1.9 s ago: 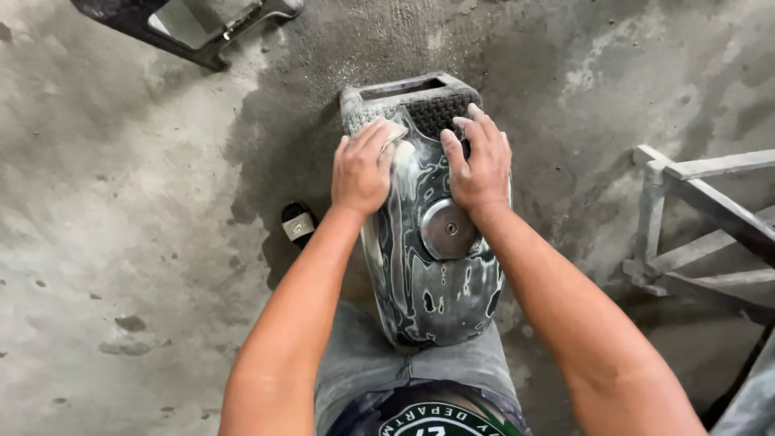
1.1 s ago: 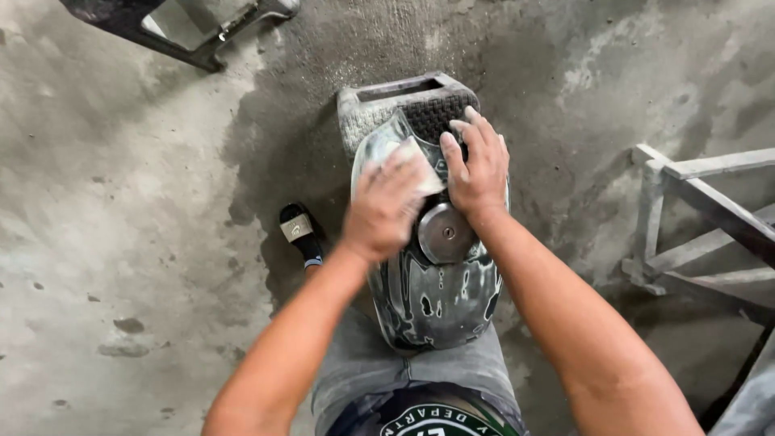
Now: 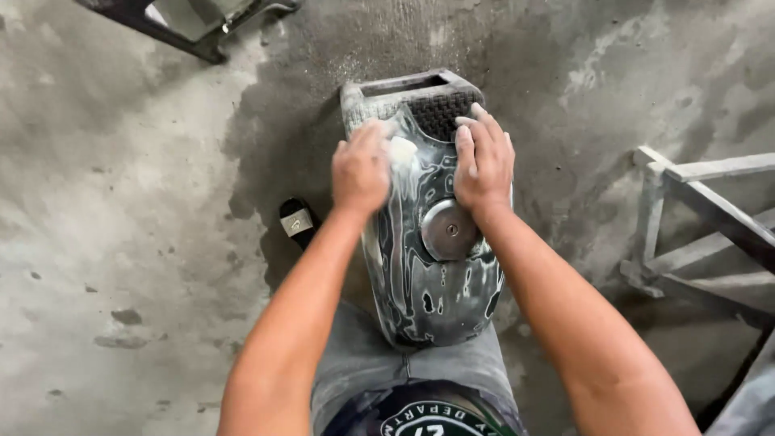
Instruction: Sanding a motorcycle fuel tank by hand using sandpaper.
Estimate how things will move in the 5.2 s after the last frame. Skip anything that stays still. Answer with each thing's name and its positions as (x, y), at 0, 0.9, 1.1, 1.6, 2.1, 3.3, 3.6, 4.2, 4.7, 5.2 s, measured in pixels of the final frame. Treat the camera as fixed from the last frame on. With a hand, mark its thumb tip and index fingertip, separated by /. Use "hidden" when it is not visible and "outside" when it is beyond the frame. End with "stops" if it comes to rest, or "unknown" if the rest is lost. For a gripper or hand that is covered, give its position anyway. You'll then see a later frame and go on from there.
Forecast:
folded piece of sandpaper: (381, 133) (388, 164) (412, 205) (379, 142) (405, 193) (406, 185) (404, 200) (356, 151) (330, 240) (327, 214)
left hand: (389, 161)/(399, 148) (397, 185)/(399, 157) (412, 223)/(414, 195) (394, 166)/(391, 137) (412, 210)/(408, 181) (412, 202)/(407, 171) (413, 216)/(410, 186) (356, 153)/(365, 154) (320, 234)/(325, 227) (320, 219)/(325, 207)
right hand: (465, 139)/(461, 129) (465, 136)/(462, 126) (467, 134)/(464, 123) (466, 133)/(462, 125) (467, 131)/(463, 121) (465, 132)/(461, 124) (465, 132)/(462, 122) (462, 136)/(463, 122) (376, 292)/(366, 245) (531, 179)/(561, 150)

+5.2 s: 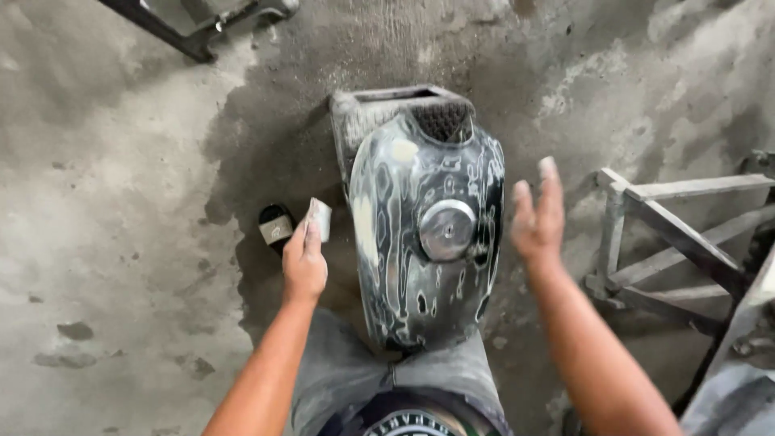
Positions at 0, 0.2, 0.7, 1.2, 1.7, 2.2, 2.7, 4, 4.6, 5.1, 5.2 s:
folded piece of sandpaper: (318, 220) (320, 220) (324, 212) (325, 215) (345, 226) (388, 200) (406, 151) (404, 142) (412, 171) (409, 180) (412, 155)
motorcycle fuel tank: (426, 234) (426, 234) (426, 234) (426, 234) (426, 234) (434, 233) (435, 238) (443, 235) stops
left hand: (313, 225)/(315, 214) (316, 225)/(317, 208) (321, 219)/(318, 201) (322, 220)/(322, 199) (329, 222)/(339, 217) (398, 197)/(382, 184) (406, 142)/(390, 123) (408, 135)/(387, 122) (423, 158)/(393, 148) (413, 168)/(393, 154) (415, 148)/(394, 131)
right hand: (520, 188)/(547, 162) (478, 201)/(499, 170) (384, 254)/(388, 203) (409, 278)/(414, 220) (401, 256)/(403, 197) (447, 143)/(456, 135) (443, 152)/(449, 147) stops

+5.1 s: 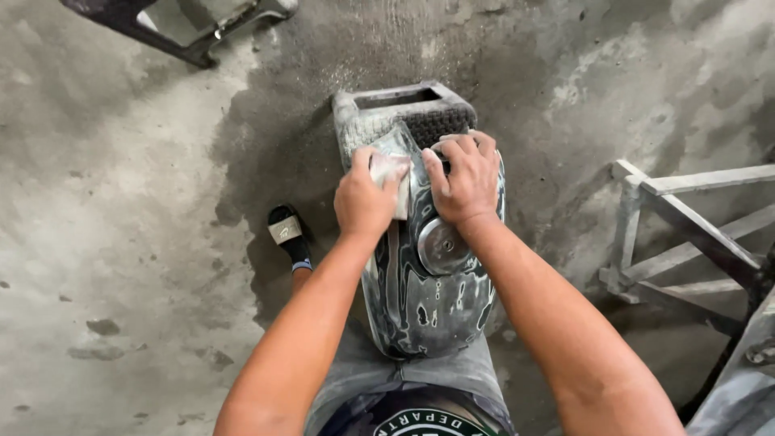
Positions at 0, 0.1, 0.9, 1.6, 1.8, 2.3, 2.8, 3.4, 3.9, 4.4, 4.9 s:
folded piece of sandpaper: (392, 182) (396, 156) (395, 148) (395, 147) (401, 171) (399, 157) (395, 156) (397, 146) (349, 242) (338, 234) (371, 189)
left hand: (396, 170)/(375, 155) (398, 149)/(377, 131) (405, 134)/(377, 126) (397, 142)/(378, 125) (406, 165)/(389, 145) (408, 146)/(386, 134) (400, 149)/(380, 131) (404, 137)/(381, 124) (347, 225)/(350, 227) (336, 220)/(333, 217) (389, 192)/(346, 163)
right hand: (429, 152)/(437, 147) (428, 155)/(437, 149) (429, 155)/(437, 150) (430, 153)/(438, 149) (431, 152)/(439, 146) (431, 154)/(439, 149) (430, 152)/(438, 147) (432, 153)/(438, 149) (373, 188)/(395, 123) (375, 220)/(383, 166) (445, 147)/(453, 134)

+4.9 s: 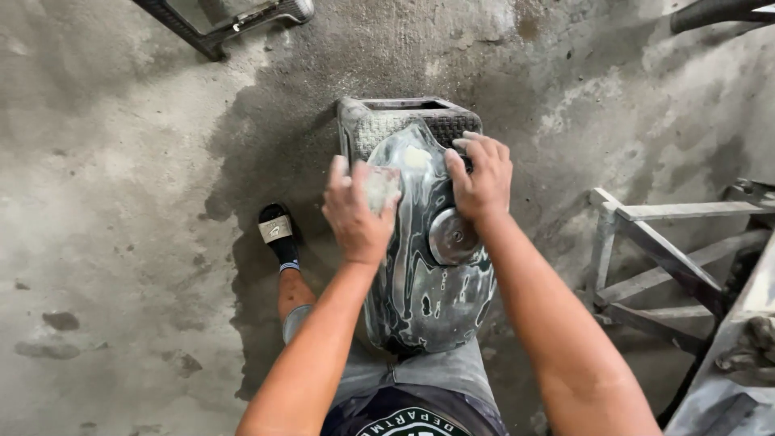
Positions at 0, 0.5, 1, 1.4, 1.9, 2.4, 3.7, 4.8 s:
folded piece of sandpaper: (379, 189) (403, 158) (411, 161) (409, 152) (412, 157) (417, 163) (412, 161) (416, 226)
left hand: (395, 193)/(358, 163) (429, 181)/(419, 139) (413, 197)/(420, 145) (404, 165)/(416, 148) (410, 164)/(423, 153) (406, 170)/(423, 168) (401, 170)/(421, 159) (420, 246)/(432, 213)

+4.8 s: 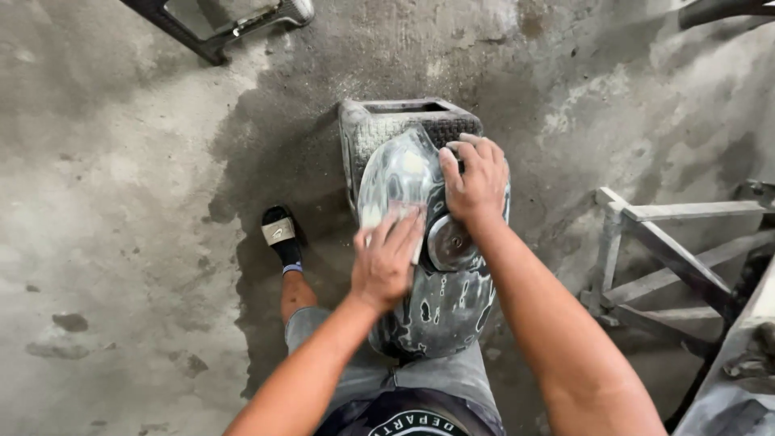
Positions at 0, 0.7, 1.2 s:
folded piece of sandpaper: (403, 233) (406, 206) (393, 160)
left hand: (407, 253)/(419, 219) (409, 235)/(421, 197) (406, 181)/(408, 146)

